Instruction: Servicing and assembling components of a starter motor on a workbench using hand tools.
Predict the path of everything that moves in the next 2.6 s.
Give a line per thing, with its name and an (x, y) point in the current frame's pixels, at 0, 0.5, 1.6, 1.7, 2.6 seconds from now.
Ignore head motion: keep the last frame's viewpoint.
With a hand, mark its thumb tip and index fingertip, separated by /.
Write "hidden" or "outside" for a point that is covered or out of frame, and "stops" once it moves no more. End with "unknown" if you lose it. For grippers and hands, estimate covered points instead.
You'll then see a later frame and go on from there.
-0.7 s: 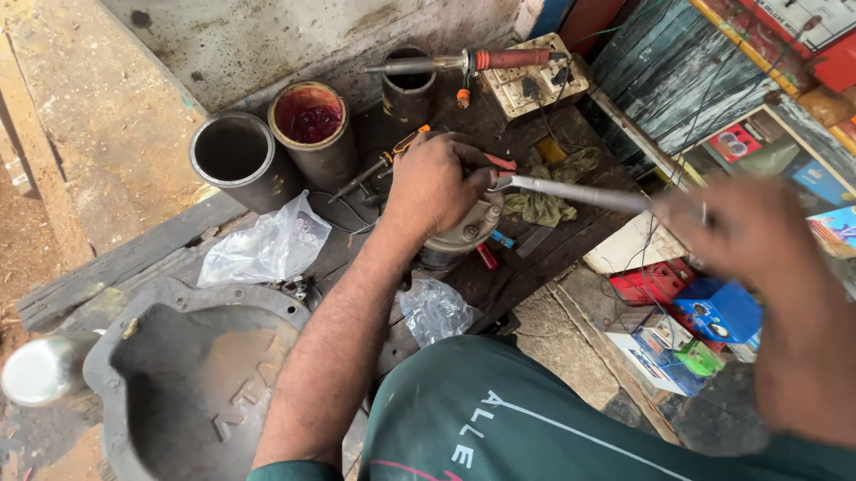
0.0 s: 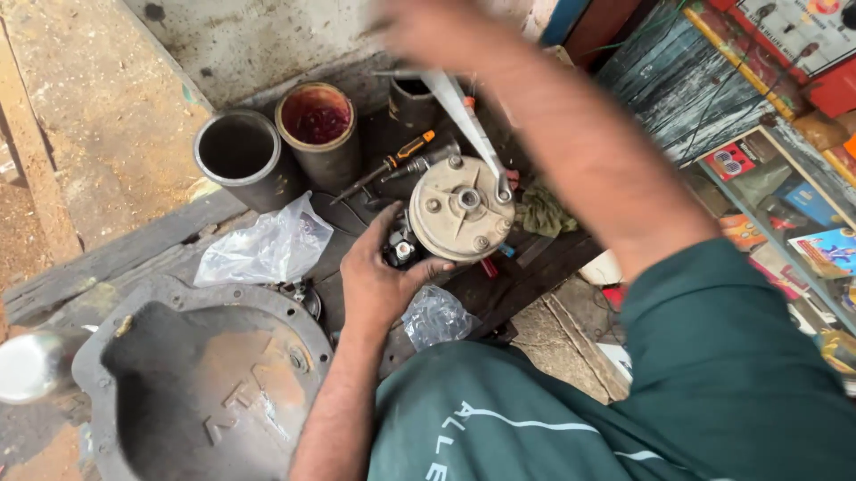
long silver wrench: (461, 114) (562, 270) (420, 248) (422, 233) (430, 127)
right hand: (384, 53)/(386, 47) (608, 343)/(584, 327) (347, 292)/(322, 277) (326, 146)/(334, 145) (351, 100)/(350, 92)

